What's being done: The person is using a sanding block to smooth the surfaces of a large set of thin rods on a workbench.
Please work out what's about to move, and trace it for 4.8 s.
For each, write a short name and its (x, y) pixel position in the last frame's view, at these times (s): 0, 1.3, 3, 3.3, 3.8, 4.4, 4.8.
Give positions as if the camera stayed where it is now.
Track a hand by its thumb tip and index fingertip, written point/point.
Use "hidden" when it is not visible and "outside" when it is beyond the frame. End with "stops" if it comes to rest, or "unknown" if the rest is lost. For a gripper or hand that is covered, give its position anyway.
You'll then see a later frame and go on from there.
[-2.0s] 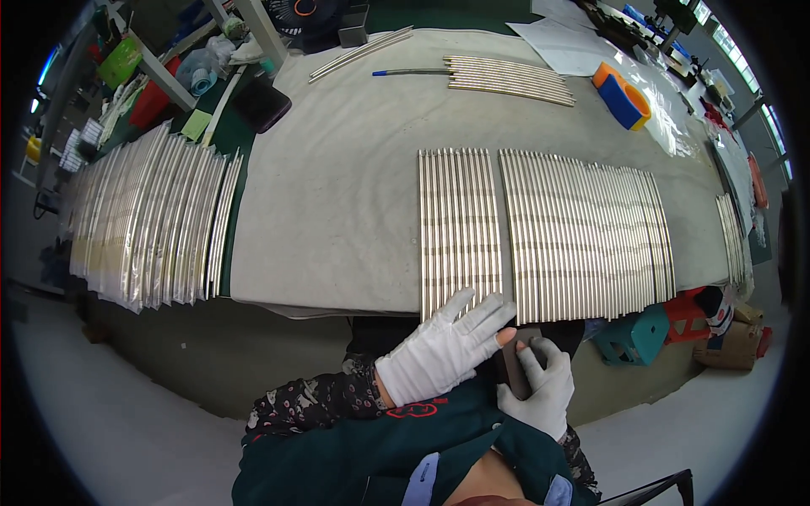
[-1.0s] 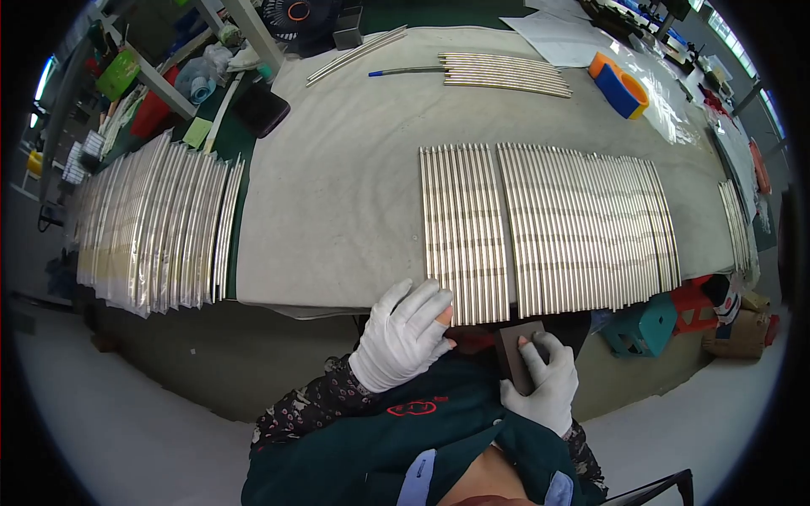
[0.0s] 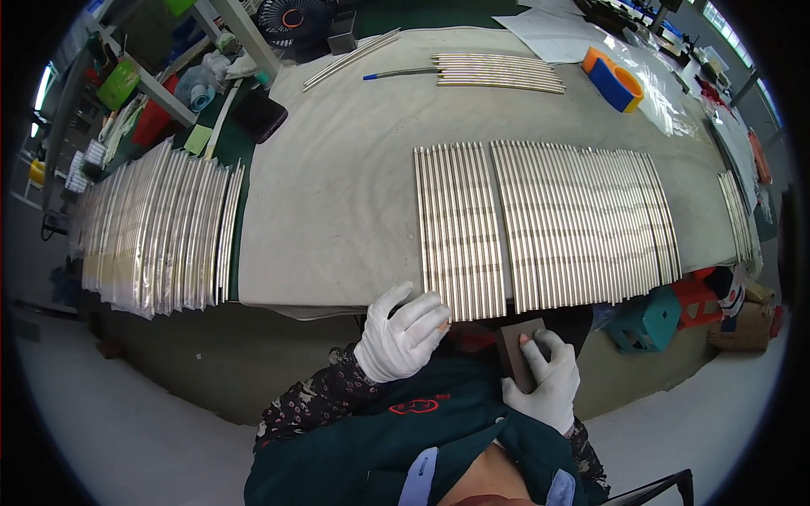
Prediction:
thin metal rod: (432, 233) (506, 90) (499, 108) stops
left hand: (441, 325)/(448, 324) (440, 83)/(438, 83) (430, 119)/(427, 114) (430, 119)/(427, 114) (428, 112)/(421, 109) (424, 112)/(415, 109) (436, 111)/(426, 109)
right hand: (508, 383)/(524, 341) (504, 371)/(523, 335) (509, 363)/(518, 346) (509, 362)/(516, 345) (508, 362)/(515, 346) stops

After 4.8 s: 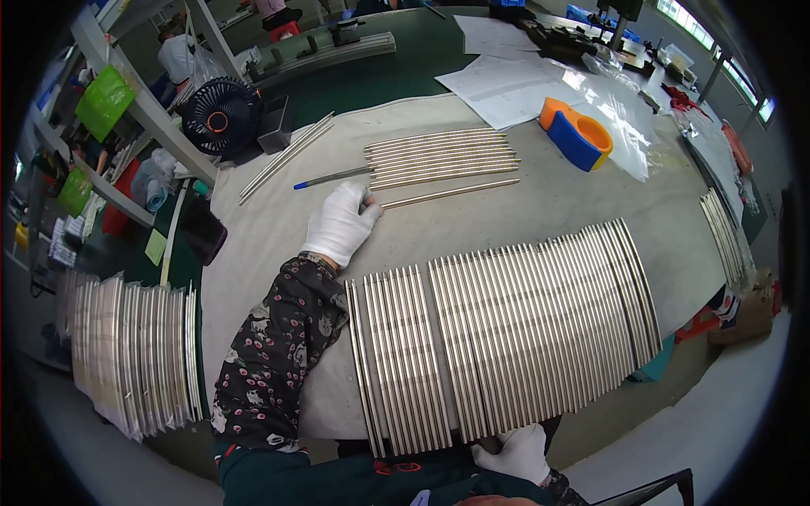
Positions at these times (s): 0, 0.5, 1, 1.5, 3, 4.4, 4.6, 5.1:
dark brown sanding block: (491, 444) (485, 437) (476, 443) (475, 443) (474, 445) (472, 445) (475, 444) (481, 449)
thin metal rod: (448, 194) (442, 178) stops
row of thin metal rods: (400, 361) (400, 361) (409, 347) (400, 351) (389, 347) hidden (376, 352) (372, 352)
left hand: (377, 208)/(367, 206) (348, 299)/(344, 255) (430, 462)/(448, 421) (421, 459)/(439, 426) (425, 464)/(434, 426) unknown
right hand: (476, 453)/(486, 437) (476, 459)/(488, 424) (476, 467)/(480, 431) stops

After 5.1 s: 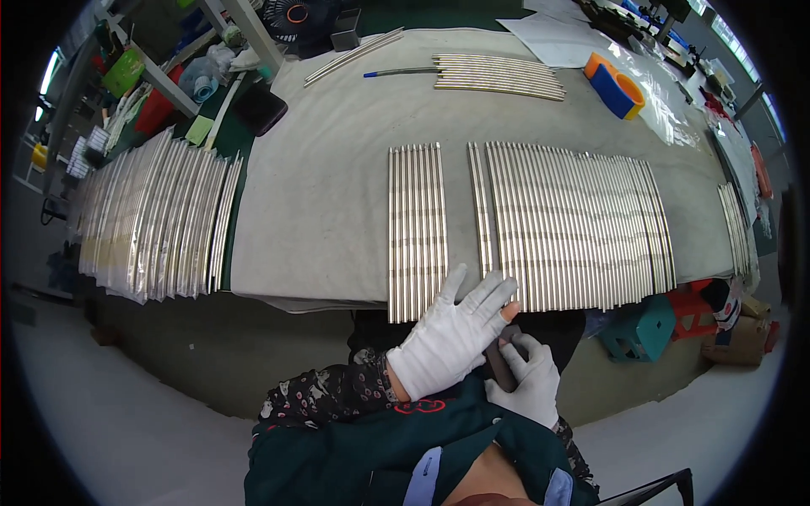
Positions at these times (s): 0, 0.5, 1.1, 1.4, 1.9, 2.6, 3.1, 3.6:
row of thin metal rods: (418, 230) (426, 229) (423, 229) (422, 230) (428, 231) (437, 227) stops
left hand: (483, 359)/(512, 306) (469, 362)/(484, 326) (486, 359)/(513, 307) (469, 363)/(498, 305) (478, 358)/(516, 301) (484, 353)/(521, 305) (512, 359)/(544, 304) (513, 355)/(557, 304)

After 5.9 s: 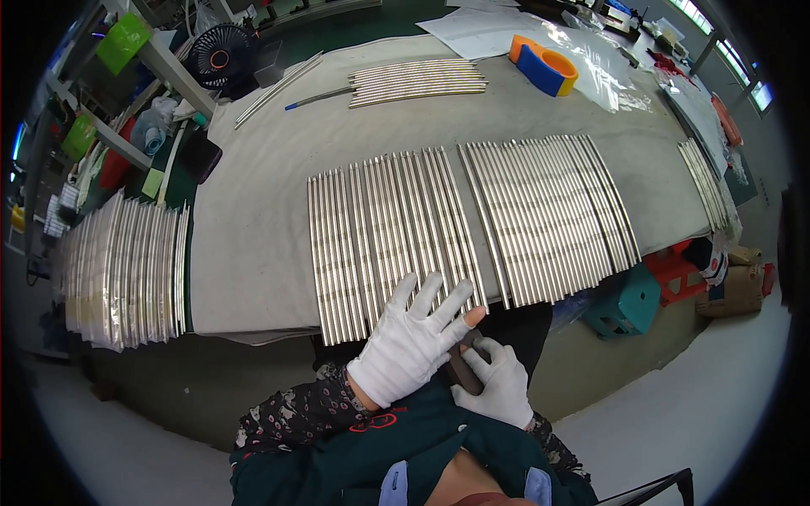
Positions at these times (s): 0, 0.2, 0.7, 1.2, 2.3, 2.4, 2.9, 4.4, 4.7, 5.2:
thin metal rod: hidden (448, 231) (449, 232) (445, 228) (416, 86) (413, 98) (417, 111) (418, 110) (411, 102) (411, 102)
left hand: (445, 357)/(478, 306) (438, 361)/(467, 304) (449, 351)/(465, 310) (464, 322)/(461, 317) (346, 95)/(338, 95) (347, 115)/(342, 113) (352, 136)/(346, 129) (355, 137)/(348, 132) (347, 126)/(338, 117) (448, 365)/(483, 294)

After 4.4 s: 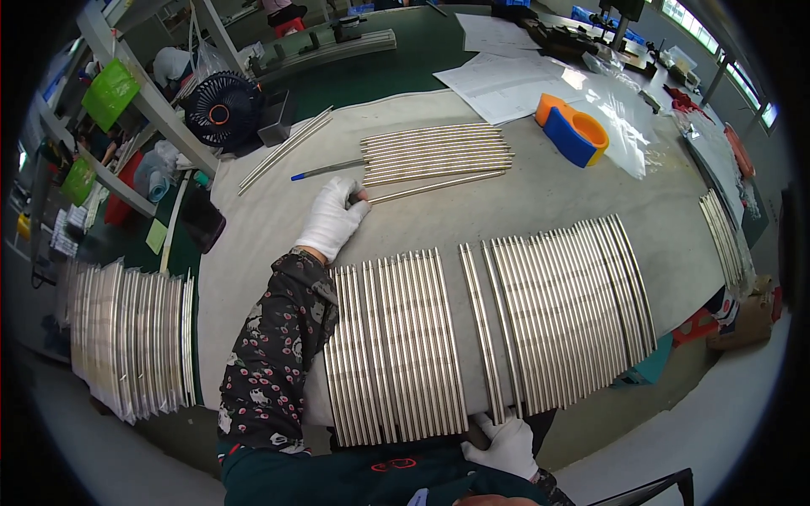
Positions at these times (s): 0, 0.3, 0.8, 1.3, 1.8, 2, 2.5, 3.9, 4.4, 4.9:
thin metal rod: hidden hidden hidden hidden hidden hidden hidden (460, 319) (460, 324) (458, 336)
left hand: (367, 208)/(359, 201) (358, 197)/(349, 187) (458, 455)/(497, 396) (452, 453)/(468, 417) (443, 449)/(477, 402) (437, 449)/(474, 404) (441, 440)/(487, 413) (459, 438)/(501, 410) (481, 413)/(474, 416) (457, 409)/(449, 419)

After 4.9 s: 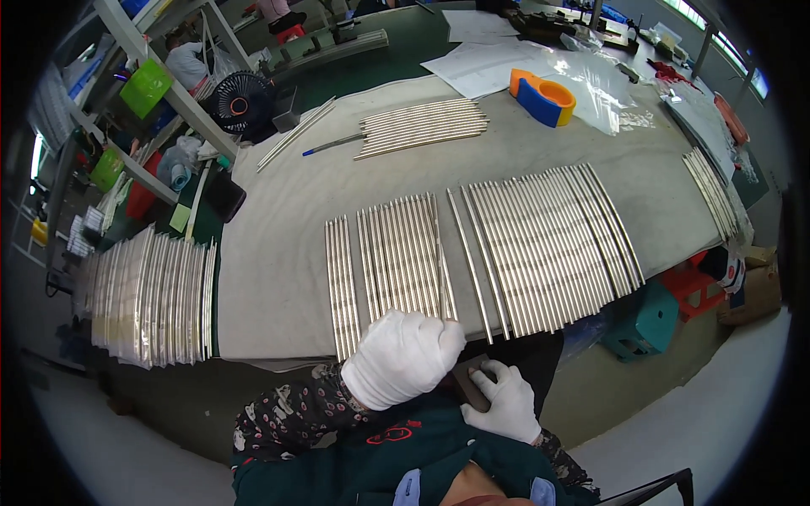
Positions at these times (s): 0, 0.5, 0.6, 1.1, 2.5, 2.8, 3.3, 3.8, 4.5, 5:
dark brown sanding block: (472, 385) (471, 382) (472, 383) (480, 389) (484, 394) (484, 396) (478, 387) (469, 386) (468, 388) (474, 386)
thin metal rod: (443, 263) (393, 150) (412, 147) (428, 167) (433, 172) (434, 174) (416, 153) stops
left hand: (446, 333)/(439, 339) (321, 148)/(323, 156) (340, 150)/(340, 154) (365, 188)/(363, 179) (371, 196)/(364, 189) (372, 197)/(365, 192) (356, 224)/(350, 183) (387, 394)/(413, 341) (434, 402)/(466, 347) (397, 407)/(418, 350)

